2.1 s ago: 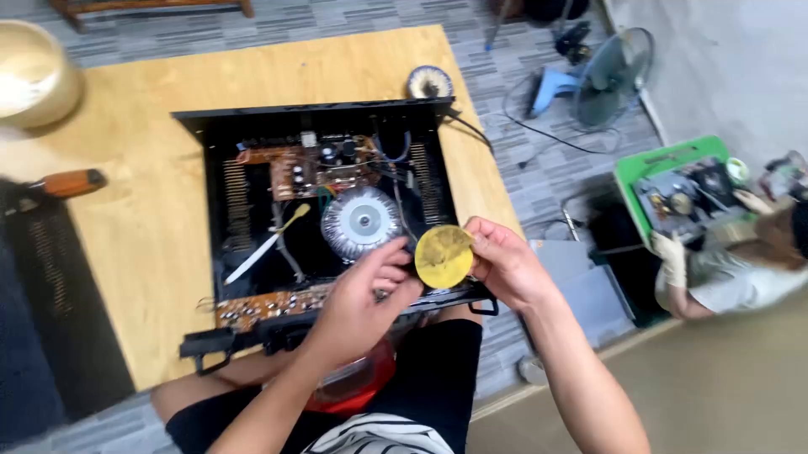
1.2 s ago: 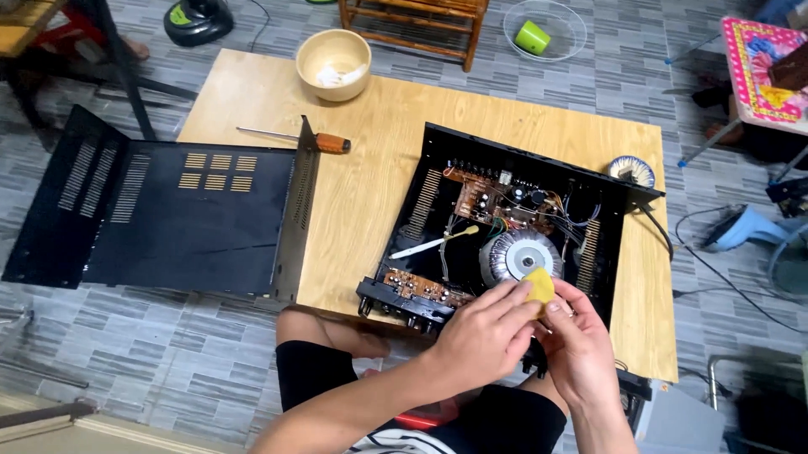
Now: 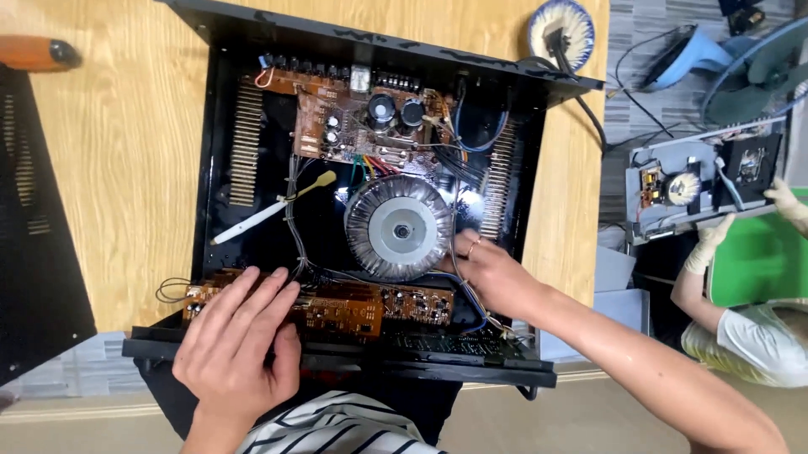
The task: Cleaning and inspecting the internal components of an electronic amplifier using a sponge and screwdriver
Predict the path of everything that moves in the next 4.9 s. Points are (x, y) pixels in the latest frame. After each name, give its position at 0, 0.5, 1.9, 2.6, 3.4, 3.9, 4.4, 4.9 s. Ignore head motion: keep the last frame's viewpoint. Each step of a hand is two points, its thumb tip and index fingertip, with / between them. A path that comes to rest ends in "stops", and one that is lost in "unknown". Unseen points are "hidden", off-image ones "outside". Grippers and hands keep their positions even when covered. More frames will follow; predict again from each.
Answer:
round yellow sponge: (467, 270) (427, 288) (459, 295) (499, 270) (555, 234) (365, 399) (174, 181) (272, 143)
left hand: (279, 319)/(297, 284) (280, 320)/(299, 287) (277, 339)/(277, 304) (280, 332)/(286, 291) (280, 335)/(283, 295) (342, 443)/(368, 387) (170, 185)/(211, 159) (262, 165)/(275, 142)
right hand: (460, 270)/(439, 262) (462, 289)/(434, 285) (484, 318)/(468, 303) (519, 322)/(520, 327) (582, 232)/(579, 227) (409, 412)/(399, 409) (456, 367)/(458, 347) (458, 347)/(453, 333)

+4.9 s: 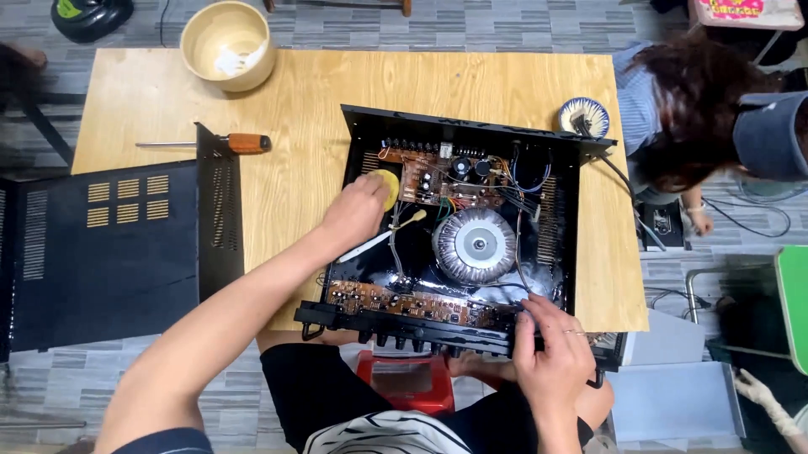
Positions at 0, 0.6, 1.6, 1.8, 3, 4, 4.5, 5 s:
round yellow sponge: (384, 189) (381, 174) (381, 184) (386, 175) (354, 232) (371, 200) (359, 252) (358, 205)
white toothbrush with yellowish head: (381, 237) (381, 237) (381, 237) (381, 237) (381, 237) (486, 263) (545, 271) (550, 268)
left hand: (377, 204)/(386, 189) (383, 201)/(398, 181) (375, 216)/(398, 195) (384, 208)/(398, 185) (339, 234)/(350, 204) (368, 221)/(387, 209) (339, 256)/(365, 269) (345, 169)/(350, 158)
right hand: (529, 311)/(524, 302) (525, 315)/(517, 316) (520, 311)/(529, 333) (516, 312)/(525, 331) (477, 301)/(480, 295) (515, 278)/(511, 268) (539, 299)/(545, 300) (540, 302)/(546, 299)

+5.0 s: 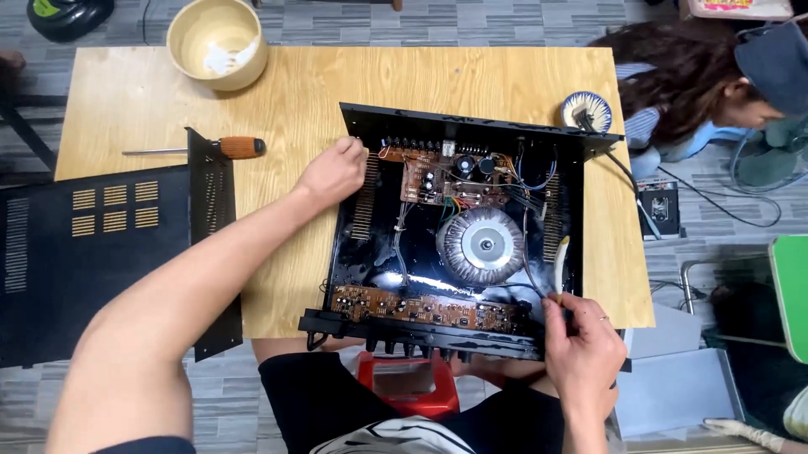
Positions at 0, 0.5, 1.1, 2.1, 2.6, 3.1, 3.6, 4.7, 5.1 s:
round yellow sponge: (358, 207) (356, 159) hidden (359, 148) (359, 144) hidden hidden (348, 262) (358, 183)
white toothbrush with yellowish head: (561, 267) (560, 260) (566, 248) (583, 258) (592, 261) (593, 260) (619, 257) (577, 252) (568, 248)
left hand: (343, 169)/(348, 157) (347, 149)/(362, 145) (355, 159)/(356, 158) (359, 161)/(357, 150) (366, 154)/(357, 157) (344, 163)/(346, 160) (337, 177)/(342, 168) (322, 251)/(334, 261) (361, 186)/(353, 192)

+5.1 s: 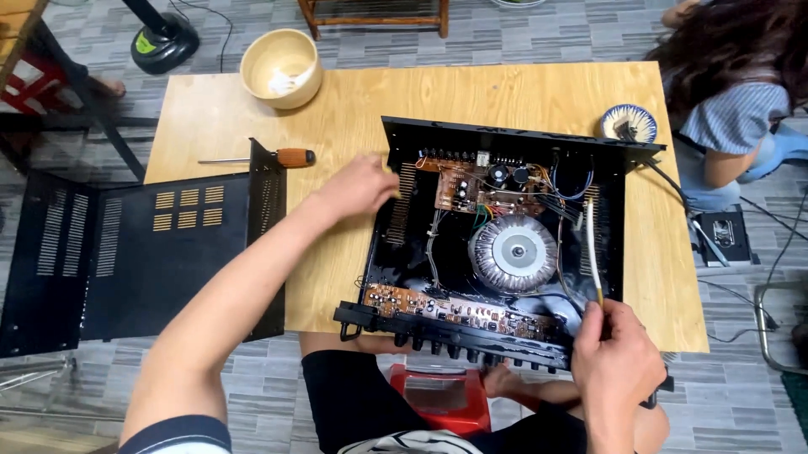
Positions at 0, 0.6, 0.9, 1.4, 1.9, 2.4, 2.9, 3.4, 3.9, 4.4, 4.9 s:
round yellow sponge: (394, 189) (399, 209) (402, 219) (407, 238) (413, 261) (380, 229) (412, 270) (478, 269) (468, 139) (489, 128) (662, 145)
white toothbrush with yellowish head: (592, 250) (593, 250) (586, 250) (587, 250) (587, 249) (574, 249) (654, 257) hidden hidden hidden hidden
open black amplifier chassis: (499, 245) (499, 245) (499, 245) (499, 245) (499, 245) (499, 245) (499, 245) (499, 245) (499, 245) (476, 238) (475, 238)
left hand: (396, 192)/(389, 197) (374, 260)/(371, 261) (360, 266)/(362, 273) (409, 230)/(406, 243) (408, 274)/(413, 279) (356, 219)/(370, 208) (386, 275)/(397, 253) (460, 287)/(469, 252) (416, 273)/(416, 251) (435, 282)/(423, 270) (437, 282)/(423, 271)
right hand: (595, 306)/(599, 308) (593, 305)/(597, 308) (590, 306)/(594, 305) (592, 307)/(596, 308) (590, 306)/(595, 306) (586, 308)/(583, 305) (670, 294)/(669, 296) (555, 292)/(552, 256) (474, 133)/(473, 127) (503, 138)/(490, 126) (664, 151)/(677, 154)

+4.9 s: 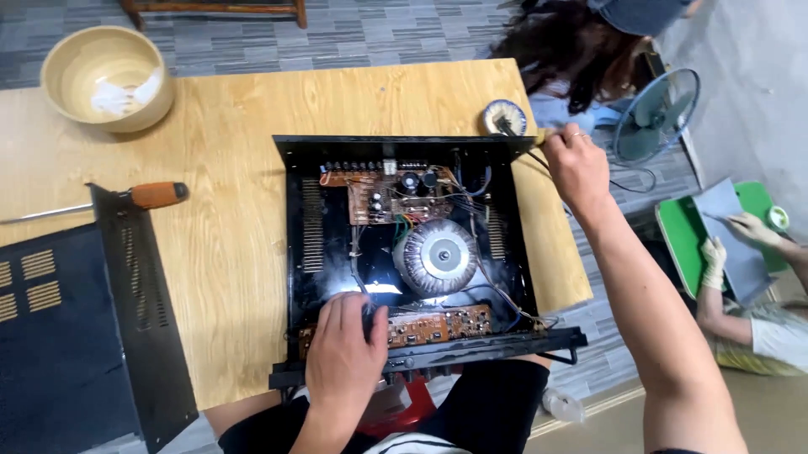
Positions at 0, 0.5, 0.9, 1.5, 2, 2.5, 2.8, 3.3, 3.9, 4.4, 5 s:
round yellow sponge: (542, 136) hidden hidden hidden (405, 265) (120, 74) hidden hidden hidden hidden (110, 30)
left hand: (384, 311)/(366, 303) (389, 313)/(374, 316) (388, 317)/(370, 331) (390, 317)/(373, 328) (375, 314)/(353, 268) (96, 70)/(122, 55) (81, 55)/(101, 46) (80, 49)/(87, 52) (91, 40)/(106, 43) unknown
right hand: (544, 141)/(554, 143) (379, 161)/(371, 163) (278, 168)/(275, 162) (412, 171)/(389, 156) (414, 261)/(406, 255) (461, 326)/(454, 310) (454, 312)/(456, 299) (457, 320)/(456, 302) (453, 311)/(455, 299) (446, 304)/(451, 294) (447, 314)/(451, 306)

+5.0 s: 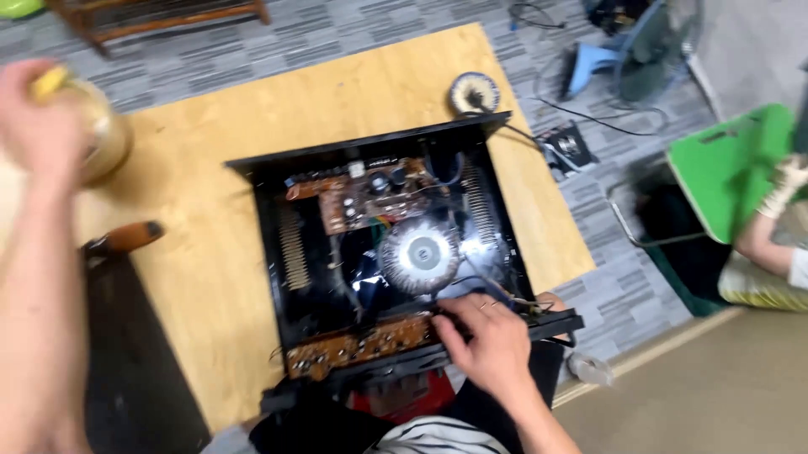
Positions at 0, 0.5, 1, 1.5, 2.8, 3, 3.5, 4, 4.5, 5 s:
round yellow sponge: (49, 82) (394, 266) (336, 210) (232, 172) (310, 172) (236, 174) (247, 159) (379, 146) (441, 184) (541, 248)
open black amplifier chassis: (389, 259) (389, 259) (389, 259) (404, 245) (402, 242) (402, 242) (401, 244) (398, 245) (409, 256) (425, 275)
left hand: (65, 104)/(55, 68) (407, 284)/(406, 254) (330, 215)/(326, 188) (257, 176)/(218, 175) (294, 190)/(285, 175) (239, 183)/(218, 171) (270, 166)/(243, 151) (399, 156)/(385, 137) (437, 204)/(435, 176) (536, 296)/(524, 247)
right hand: (436, 317)/(440, 306) (401, 239)/(400, 232) (371, 199)/(343, 200) (443, 135)/(451, 124) (443, 131)/(457, 130) (444, 131)/(458, 130) (442, 132)/(454, 131) (445, 131)/(456, 130) (457, 134)/(458, 89) (543, 248)/(530, 235)

